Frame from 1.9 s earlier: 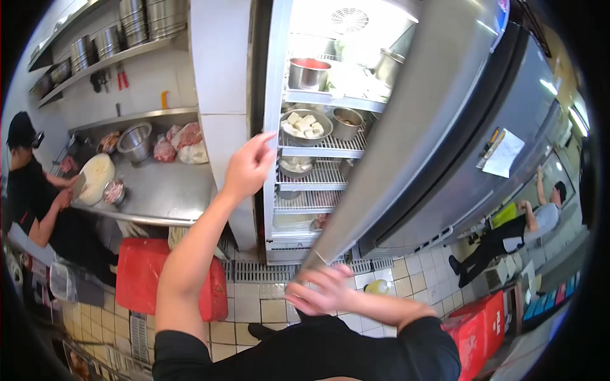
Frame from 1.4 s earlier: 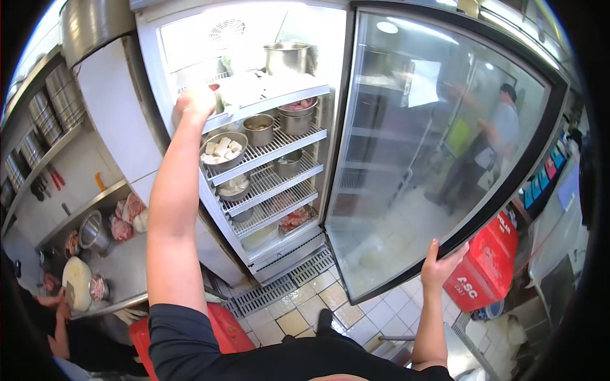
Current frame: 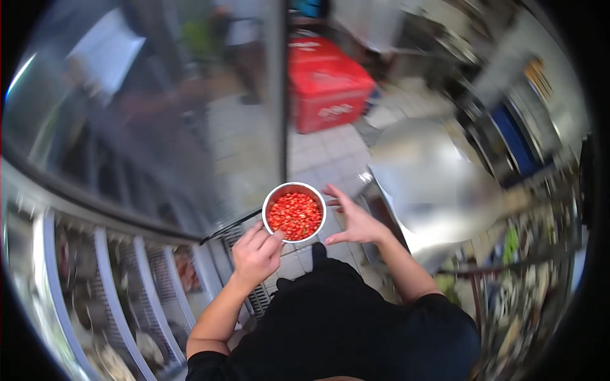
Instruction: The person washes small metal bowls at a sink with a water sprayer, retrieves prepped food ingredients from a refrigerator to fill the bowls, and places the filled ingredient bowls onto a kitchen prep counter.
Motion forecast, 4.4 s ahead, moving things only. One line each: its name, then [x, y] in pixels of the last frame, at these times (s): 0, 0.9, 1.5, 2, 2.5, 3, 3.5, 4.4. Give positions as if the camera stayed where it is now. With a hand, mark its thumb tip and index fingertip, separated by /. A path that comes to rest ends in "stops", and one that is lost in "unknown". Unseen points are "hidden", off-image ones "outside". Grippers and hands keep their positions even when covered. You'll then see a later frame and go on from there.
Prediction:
steel pot of chopped red chilies: [294, 213] [400, 186] [414, 174] [414, 174] [411, 173] [411, 172] [396, 171] [128, 302]
left hand: [281, 240]/[282, 233] [382, 198]/[387, 184] [400, 181]/[403, 179] [401, 184]/[405, 180] [400, 185]/[403, 180] [400, 186]/[403, 181] [388, 185]/[383, 173] [160, 366]/[131, 356]
right hand: [328, 245]/[331, 186] [402, 222]/[409, 225] [407, 212]/[410, 213] [408, 212]/[412, 212] [410, 211]/[413, 210] [410, 212]/[412, 212] [411, 213]/[414, 214] [312, 182]/[308, 124]

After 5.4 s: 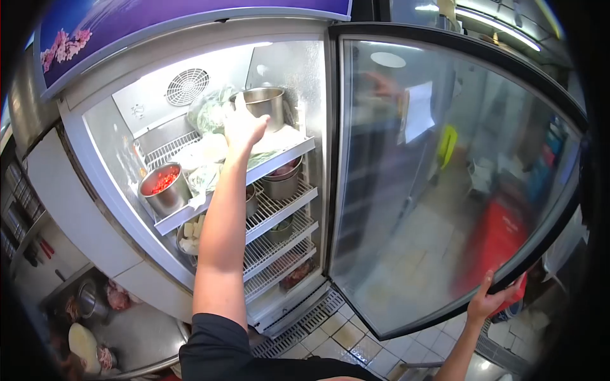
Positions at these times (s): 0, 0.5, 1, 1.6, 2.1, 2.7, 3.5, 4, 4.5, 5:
glass refrigerator door: [448, 181] [455, 183] [457, 183] [452, 189] [430, 244] [299, 238] [440, 198] [408, 242] [403, 227] [397, 223]
large steel pot of orange-yellow food: [261, 108] [257, 105] [260, 105] [261, 125] stops
steel bowl of green vegetable pieces: [280, 231] [280, 231] [280, 231] [280, 231] [280, 231] [280, 231] [279, 230] [295, 218] stops
left hand: [262, 114]/[239, 94] [261, 127]/[247, 121] [263, 126]/[249, 118] [331, 340]/[327, 336] [310, 358]/[305, 355] [345, 369]/[338, 361] [281, 243]/[274, 238] [269, 217]/[266, 214] [257, 201]/[253, 199] [259, 233]/[256, 226]
right hand: [495, 273]/[522, 268] [493, 275]/[522, 270] [493, 278]/[522, 272] [484, 283]/[474, 285] [447, 328]/[450, 320] [446, 376]/[449, 369] [472, 280]/[481, 272] [477, 284]/[485, 277] [482, 287]/[490, 279] [482, 282]/[487, 274]

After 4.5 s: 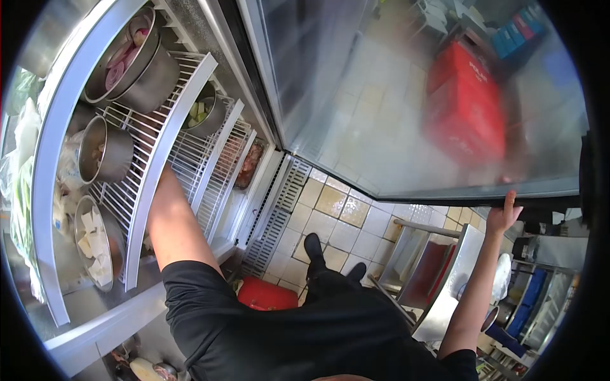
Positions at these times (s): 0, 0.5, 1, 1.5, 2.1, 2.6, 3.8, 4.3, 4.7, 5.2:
glass refrigerator door: [419, 100] [411, 102] [532, 127] stops
steel bowl of yellow chunks: hidden [164, 153] [182, 177] [317, 202] [295, 200] [303, 195] [296, 193] [294, 189] [294, 197] [294, 198]
steel bowl with a few meat scraps: hidden hidden [191, 174] [311, 197] [316, 192] [322, 187] [316, 190] [317, 183] [316, 191] [317, 193]
left hand: [146, 116]/[141, 116] [165, 164]/[158, 157] [182, 175]/[174, 179] [327, 240]/[323, 234] [278, 204]/[266, 206] [284, 197]/[273, 203] [280, 191]/[270, 190] [277, 191]/[267, 187] stops
right hand: [512, 193]/[517, 180] [512, 185]/[515, 171] [385, 233]/[387, 224] [349, 174]/[304, 177] [330, 181]/[300, 180] [337, 175]/[307, 178] [328, 170]/[301, 177] [331, 165]/[302, 174] [329, 173]/[302, 182] [329, 175]/[302, 185]

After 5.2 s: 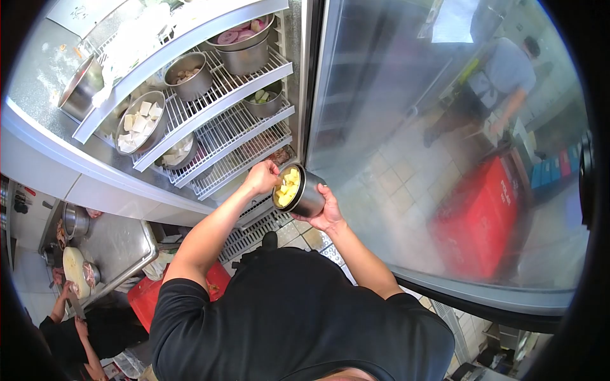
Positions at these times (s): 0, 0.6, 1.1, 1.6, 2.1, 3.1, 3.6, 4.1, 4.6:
steel bowl of yellow chunks: [290, 187] [286, 191] [277, 170] [268, 167] [258, 168] [222, 126] stops
steel bowl with a few meat scraps: [307, 192] [310, 192] [306, 185] [312, 188] [308, 194] [315, 187] [300, 191] [238, 232] [135, 242]
left hand: [279, 181]/[274, 175] [273, 181]/[267, 180] [261, 167]/[263, 170] [250, 164]/[249, 167] [242, 167]/[247, 166] [212, 133]/[219, 138] [240, 200]/[241, 175] [236, 258]/[231, 252] [137, 245]/[134, 250]
right hand: [322, 184]/[301, 183] [327, 185]/[303, 183] [332, 179]/[304, 176] [344, 186]/[312, 173] [341, 188]/[310, 179] [324, 182]/[294, 179] [313, 183]/[287, 182] [269, 210]/[252, 221] [315, 228]/[322, 224]

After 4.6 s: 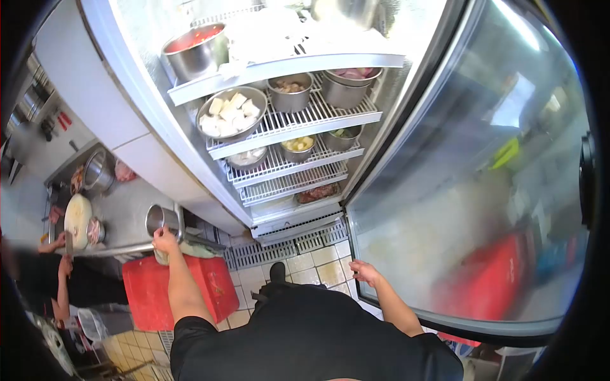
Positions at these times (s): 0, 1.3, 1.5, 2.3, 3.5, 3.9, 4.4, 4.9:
glass refrigerator door: [472, 195] [439, 227] [440, 223] [435, 224] [447, 191] [465, 183] [464, 207] [444, 208]
left hand: [165, 225]/[160, 229] [288, 191]/[274, 178] [262, 186]/[250, 179] [296, 169]/[290, 155] [310, 154]/[305, 145] [332, 162]/[327, 150] [298, 89]/[303, 84] [276, 55]/[275, 51]
right hand: [350, 262]/[354, 261] [400, 313]/[405, 310] [407, 308]/[409, 306] [418, 304]/[420, 302] [417, 305]/[419, 307] [415, 304]/[416, 303] [413, 303]/[420, 299] [409, 306]/[412, 303]

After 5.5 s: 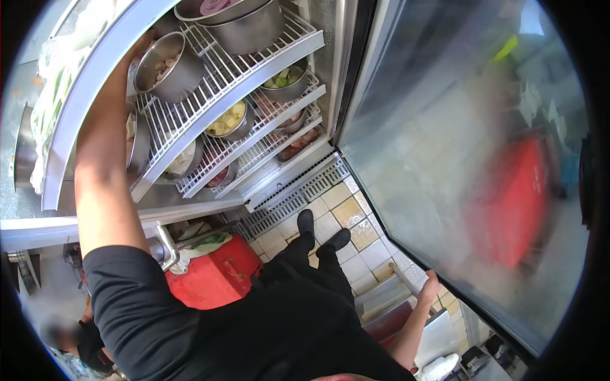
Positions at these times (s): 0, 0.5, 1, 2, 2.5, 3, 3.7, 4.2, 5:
glass refrigerator door: [462, 162] [467, 156] [477, 126] [489, 137] [507, 121] stops
shallow steel bowl of sliced red onion: [221, 7] [221, 7] [221, 7] outside hidden hidden outside outside [153, 239]
steel pot of orange pieces: [247, 30] [247, 30] [247, 30] [247, 30] [247, 30] [240, 19] [245, 33] stops
left hand: [147, 38]/[145, 27] [148, 44]/[143, 31] [142, 69]/[139, 60] [216, 28]/[208, 12] [173, 14]/[173, 4] [157, 44]/[156, 30] [197, 44]/[193, 33] [242, 36]/[223, 12] [181, 262]/[170, 262]
right hand: [429, 272]/[431, 269] [434, 269]/[438, 262] [436, 264]/[445, 253] [442, 260]/[449, 252] [391, 276]/[398, 270] [264, 27]/[258, 11] [296, 61]/[326, 17] [378, 261]/[404, 219] [238, 101]/[237, 66]

